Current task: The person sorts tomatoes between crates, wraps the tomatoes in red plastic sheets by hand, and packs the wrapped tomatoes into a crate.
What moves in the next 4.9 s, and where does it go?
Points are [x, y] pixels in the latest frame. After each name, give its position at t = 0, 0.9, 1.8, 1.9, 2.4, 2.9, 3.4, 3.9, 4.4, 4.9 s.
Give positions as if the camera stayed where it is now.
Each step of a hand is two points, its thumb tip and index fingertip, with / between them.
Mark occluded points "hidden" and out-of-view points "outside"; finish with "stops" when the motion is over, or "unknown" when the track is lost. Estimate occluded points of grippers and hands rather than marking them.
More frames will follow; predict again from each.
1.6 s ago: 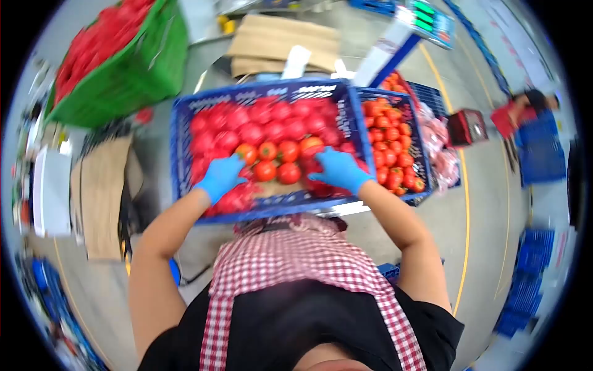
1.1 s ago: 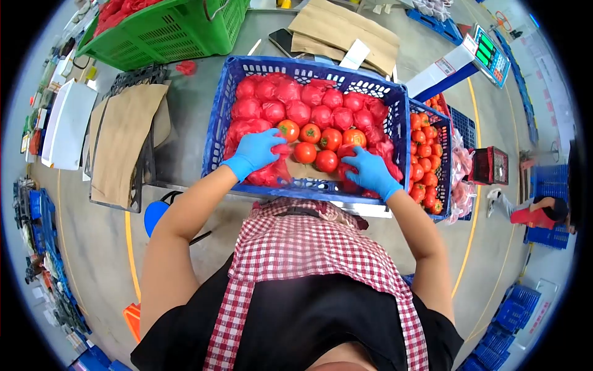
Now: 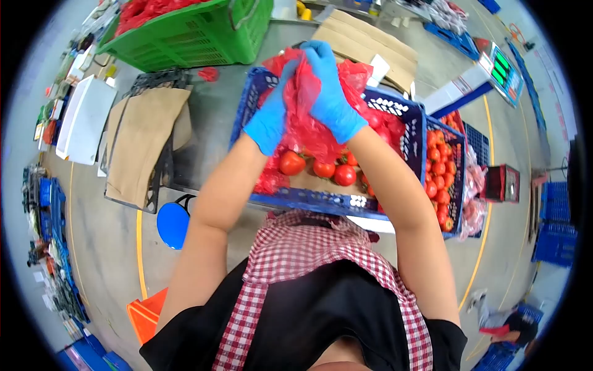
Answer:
crumpled red plastic sheets: [310, 111] outside hidden hidden hidden hidden hidden hidden hidden hidden
red tomato: [345, 174] [345, 174] [387, 165] [404, 173] [463, 193] [469, 184] [450, 176] [469, 189] [467, 189] [464, 184]
red tomato with stem: [323, 168] [323, 168] [323, 168] [323, 168] [323, 168] [326, 170] [382, 149] [436, 167] [432, 167] [418, 161]
orange-red tomato: [292, 162] [292, 162] [304, 169] [315, 174] [329, 187] [328, 189] [399, 179] [451, 193] [439, 194] [431, 190]
left hand: [298, 62]/[316, 61] outside/[213, 0] [301, 179]/[313, 150] [317, 183]/[327, 152] [350, 184]/[345, 156] [350, 175]/[339, 161] [413, 149]/[413, 147] [465, 163]/[457, 170] [447, 153]/[450, 172] [433, 148]/[446, 167]
right hand: [295, 71]/[294, 52] [387, 171]/[397, 158] [399, 171]/[377, 154] [425, 172]/[393, 162] [474, 203]/[463, 183] [466, 192]/[477, 177] [447, 180]/[459, 171] [465, 196]/[480, 183] [477, 197]/[467, 179] [477, 187]/[464, 174]

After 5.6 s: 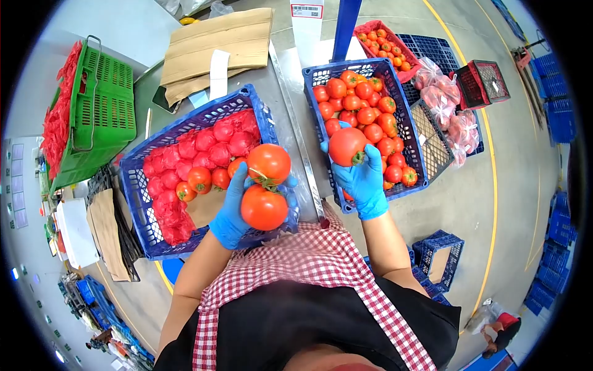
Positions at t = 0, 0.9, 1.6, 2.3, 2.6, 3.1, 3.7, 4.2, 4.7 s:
red tomato: [347, 147] [334, 158] [359, 155] [372, 144] [375, 134] [328, 174] [95, 244] hidden hidden
red tomato with stem: [269, 164] [297, 172] [279, 153] [343, 141] [350, 126] hidden hidden hidden hidden
orange-red tomato: [264, 207] [289, 220] [267, 201] [342, 162] [357, 136] hidden hidden hidden hidden
left hand: [236, 160]/[282, 164] [276, 181]/[305, 163] [244, 151]/[288, 146] [351, 150]/[336, 136] [358, 151]/[347, 132] [258, 223]/[267, 200] [97, 245]/[95, 238] [95, 221]/[97, 212] [189, 194]/[185, 182]
right hand: [372, 145]/[343, 125] [336, 164]/[336, 135] [375, 156]/[353, 140] [387, 143]/[363, 127] [384, 137]/[366, 127] [330, 181]/[325, 168] [177, 246]/[166, 215] [174, 220]/[171, 201] [198, 194]/[178, 180]

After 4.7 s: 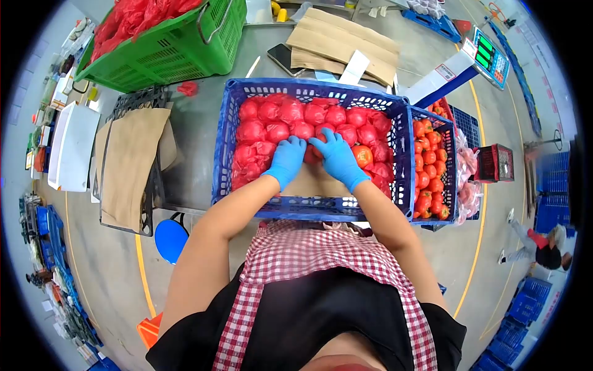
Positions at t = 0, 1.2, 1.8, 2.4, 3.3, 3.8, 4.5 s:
orange-red tomato with green calyx: [317, 148] [438, 156] [446, 140] hidden hidden hidden hidden
red tomato: [310, 156] [452, 162] [428, 158] hidden hidden hidden hidden
orange-red tomato with green calyx: [290, 152] [290, 152] [306, 154] [322, 155] [419, 134] [444, 169] hidden
small red tomato: [349, 155] [349, 155] [349, 155] [327, 179] [428, 163] [449, 187] [438, 172]
large orange-red tomato: [361, 156] [361, 156] [361, 156] [392, 155] [446, 156] [454, 178] [441, 159]
left hand: [297, 156]/[297, 143] [367, 152]/[356, 129] [345, 171]/[329, 152] [330, 148]/[334, 163] [437, 143]/[427, 139] [459, 180]/[448, 166] [378, 182]/[377, 169]
right hand: [324, 160]/[314, 135] [470, 169]/[458, 148] [446, 143]/[446, 143] [371, 161]/[366, 148] [464, 163]/[443, 143] [463, 187]/[452, 169] [451, 163]/[437, 157]

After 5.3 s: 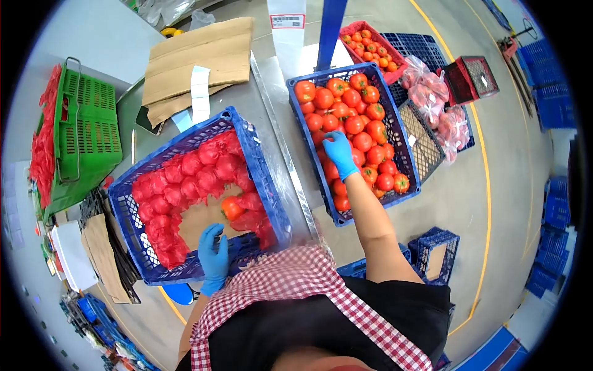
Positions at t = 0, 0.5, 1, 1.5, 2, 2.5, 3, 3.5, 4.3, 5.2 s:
orange-red tomato: [233, 208] [233, 208] [233, 208] [233, 208] [216, 211] [340, 153] [352, 161] hidden hidden hidden
red tomato: [251, 201] [251, 201] [251, 201] [251, 201] [251, 201] [251, 201] [253, 199] hidden hidden [376, 195]
left hand: [224, 238]/[220, 227] [223, 238]/[221, 229] [221, 238]/[221, 230] [222, 231]/[213, 215] [218, 202]/[216, 192] [232, 209]/[227, 195] [263, 206]/[250, 191] [220, 217]/[216, 207] [210, 197]/[207, 175] [226, 210]/[214, 185]
right hand: [328, 140]/[329, 133] [353, 198]/[366, 175] [361, 189]/[366, 173] [359, 193]/[366, 184] [222, 233]/[210, 202] [344, 163]/[346, 149] [360, 164]/[359, 160] [235, 222]/[228, 208] [227, 214]/[220, 200] [375, 202]/[383, 187]

